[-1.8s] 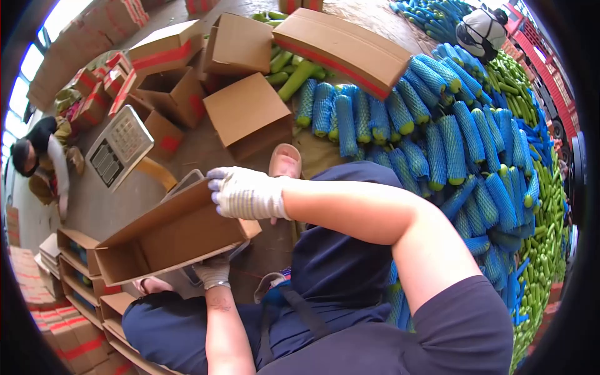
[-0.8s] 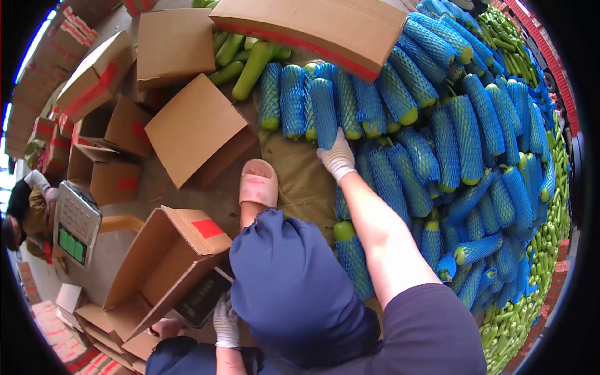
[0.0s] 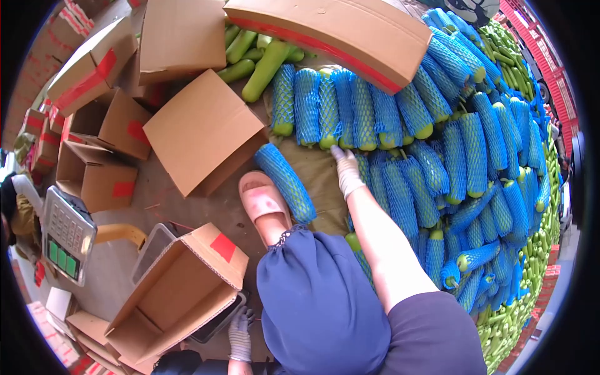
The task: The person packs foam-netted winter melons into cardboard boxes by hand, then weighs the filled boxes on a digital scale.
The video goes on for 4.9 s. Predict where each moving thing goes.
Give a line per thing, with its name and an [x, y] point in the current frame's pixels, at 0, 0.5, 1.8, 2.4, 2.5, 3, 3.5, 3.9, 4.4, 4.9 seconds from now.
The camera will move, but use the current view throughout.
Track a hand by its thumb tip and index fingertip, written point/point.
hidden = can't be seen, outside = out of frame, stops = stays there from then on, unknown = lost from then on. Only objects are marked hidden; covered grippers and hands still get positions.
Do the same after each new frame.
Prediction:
winter melon in blue foam net: [328, 109] [329, 108] [140, 325] [146, 296] [148, 297] [150, 319] stops
netted winter melon with long stem: [359, 255] hidden hidden [361, 266] [359, 262] [386, 233] [82, 320] [169, 316] [145, 303] [194, 289]
left hand: [242, 314]/[245, 306] [248, 314]/[248, 305] [145, 345]/[151, 329] [123, 307]/[132, 301] [117, 306]/[125, 301] [149, 325]/[139, 302] outside/[76, 309] [169, 346]/[153, 304] [122, 311]/[131, 288] [179, 312]/[182, 303]
right hand: [329, 147]/[336, 146] [335, 119]/[331, 124] [342, 252]/[341, 232] [356, 284]/[373, 263] [348, 278]/[375, 255] [372, 263]/[378, 229] outside/[112, 373] [334, 255]/[331, 230] [303, 308]/[303, 284] [293, 338]/[296, 316]

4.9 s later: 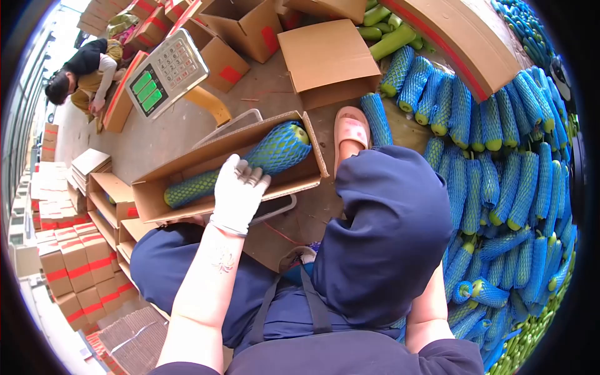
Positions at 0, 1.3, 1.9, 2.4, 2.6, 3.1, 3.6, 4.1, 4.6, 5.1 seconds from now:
netted winter melon with long stem: [274, 152] [279, 148] [268, 169] [252, 175] stops
winter melon in blue foam net: [414, 84] [414, 84] [414, 84] [414, 84] [428, 92] [433, 87] [409, 74] [157, 183] [149, 204] [151, 206]
winter melon in blue foam net: [455, 193] [455, 193] [455, 193] [455, 193] [455, 193] [455, 193] [455, 193] [455, 193] [453, 190] [405, 161]
left hand: [245, 165]/[254, 160] [270, 176]/[271, 131] [259, 187]/[262, 149] [259, 183]/[254, 167] [256, 182]/[254, 165] [245, 177]/[247, 165] [271, 90]/[309, 62] [127, 172]/[144, 154] [112, 190]/[128, 174] [115, 188]/[132, 175]
right hand: [363, 194]/[372, 180] [382, 153]/[382, 131] [392, 190]/[393, 183] [420, 113]/[419, 118] [425, 108]/[419, 113] [434, 103]/[427, 106] [414, 165]/[419, 115] [441, 224]/[456, 214] [446, 204]/[450, 204] [416, 177]/[429, 176]

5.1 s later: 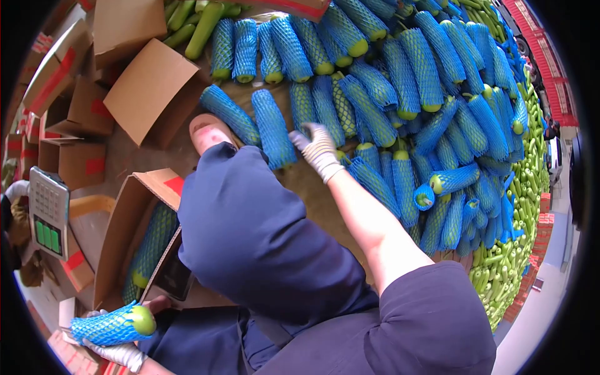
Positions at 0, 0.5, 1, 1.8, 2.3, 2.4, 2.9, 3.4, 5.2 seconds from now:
netted winter melon with long stem: [155, 246] [155, 246] [155, 246] [155, 244] [167, 215] [163, 212] [159, 232] stops
winter melon in blue foam net: [113, 325] [109, 296] [118, 268] stops
winter melon in blue foam net: [327, 110] hidden hidden [39, 224] [26, 269] hidden [71, 263] [87, 307] [89, 315]
left hand: [83, 333]/[85, 313] [119, 302]/[91, 283] [122, 285]/[107, 267] [169, 243]/[151, 210] [177, 226]/[152, 189] [170, 219]/[151, 188] [110, 259]/[85, 227] [86, 260]/[76, 248] [130, 351]/[118, 300]
right hand: [292, 136]/[309, 123] [289, 136]/[295, 136] [315, 121]/[305, 116] [55, 232]/[101, 184] [60, 262]/[86, 206] [66, 279]/[86, 216] [87, 303]/[74, 234] [113, 315]/[91, 261] [421, 232]/[424, 232]

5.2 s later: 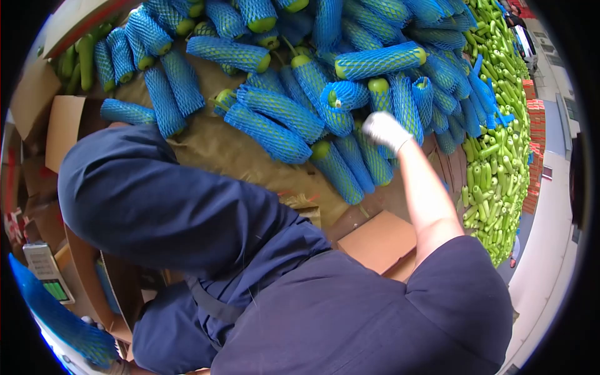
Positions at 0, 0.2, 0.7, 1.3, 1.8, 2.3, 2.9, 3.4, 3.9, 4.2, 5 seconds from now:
winter melon in blue foam net: [107, 286] [107, 286] [107, 286] [107, 286] [107, 286] [107, 286] [107, 286] [107, 286] [108, 284] [114, 287] [110, 303]
winter melon in blue foam net: [61, 314] [58, 292] [298, 135] [354, 165] stops
winter melon in blue foam net: [328, 21] [328, 21] [328, 21] [328, 21] [328, 21] [334, 13] [85, 101] [104, 145] [107, 140] [107, 129] [145, 358]
left hand: [87, 334]/[78, 299] [88, 354]/[76, 303] [274, 278]/[242, 208] [56, 323]/[40, 288] [64, 325]/[51, 301] [77, 332]/[70, 316] [76, 293]/[71, 281] [98, 315]/[94, 306] [117, 291]/[100, 282] [120, 293]/[104, 285] outside/[111, 366]
right hand: [366, 136]/[372, 135] [334, 154]/[341, 141] [317, 129]/[278, 124] [384, 108]/[391, 96] [342, 37]/[357, 21] [327, 5]/[338, 5] unknown

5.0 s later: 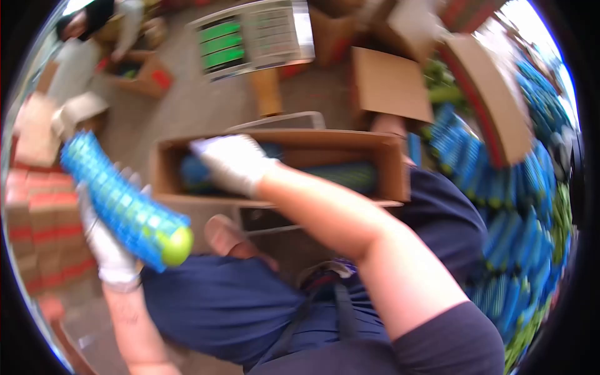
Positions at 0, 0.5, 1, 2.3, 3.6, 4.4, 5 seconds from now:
long open cardboard box: [281, 169] [281, 169] [281, 169] [281, 169] [246, 170] [165, 217] [136, 196]
winter melon in blue foam net: [225, 164] [510, 218] [455, 265] [388, 140] [84, 147] stops
winter melon in blue foam net: [127, 202] [98, 162] stops
left hand: [80, 187]/[115, 167] [252, 217]/[285, 153] [343, 192]/[334, 163] [250, 141]/[255, 106] [153, 186]/[151, 195] [203, 300]/[208, 294] [179, 254]/[191, 241]
right hand: [208, 167]/[202, 152] [512, 261]/[485, 224] [448, 285]/[462, 273] [399, 185]/[413, 133] [381, 160]/[379, 159] [136, 185]/[133, 175] [150, 214]/[154, 189]

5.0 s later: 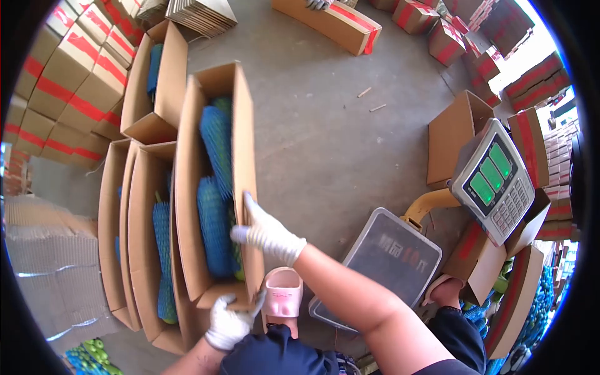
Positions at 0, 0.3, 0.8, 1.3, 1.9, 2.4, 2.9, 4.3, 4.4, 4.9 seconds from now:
long open cardboard box: [218, 183] [202, 90] [190, 66] stops
long open cardboard box: [157, 244] [157, 244] [170, 246] [254, 257] [288, 148] [300, 144] [313, 88] [346, 139] stops
long open cardboard box: [116, 234] [116, 234] [116, 213] [194, 206] [241, 114] [243, 138] [259, 79] [294, 139] stops
left hand: [228, 293]/[253, 287] [205, 153]/[218, 147] [137, 215]/[126, 207] [224, 226]/[217, 221] [229, 219]/[227, 177] [277, 271]/[261, 245] [284, 155]/[265, 152] unknown
right hand: [231, 234]/[248, 194] [262, 203]/[276, 168] [334, 290]/[334, 268] [275, 289]/[289, 266] [284, 215]/[300, 194] [314, 218]/[326, 194] [362, 278]/[376, 252] unknown

